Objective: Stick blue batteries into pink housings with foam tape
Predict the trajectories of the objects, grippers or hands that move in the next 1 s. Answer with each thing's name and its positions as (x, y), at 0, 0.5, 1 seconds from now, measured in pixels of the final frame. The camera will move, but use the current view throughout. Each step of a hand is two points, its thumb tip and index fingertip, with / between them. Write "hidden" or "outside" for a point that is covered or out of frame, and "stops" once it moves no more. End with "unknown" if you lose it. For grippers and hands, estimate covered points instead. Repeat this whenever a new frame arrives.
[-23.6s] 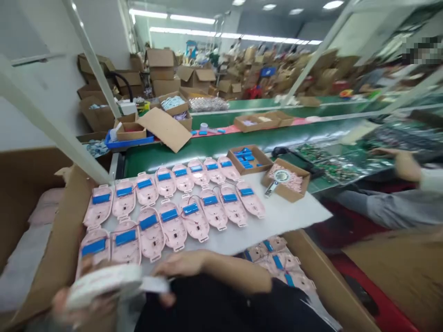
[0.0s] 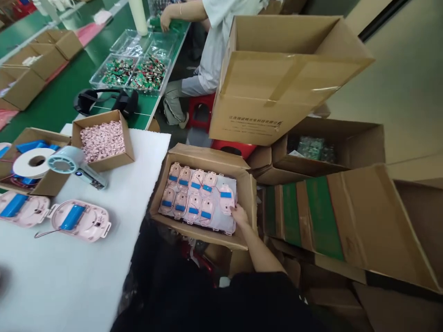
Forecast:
pink housing with blue battery: (226, 197) (221, 189) hidden
right hand: (229, 206)/(230, 205) (221, 180)/(223, 176) (197, 218)/(196, 216)

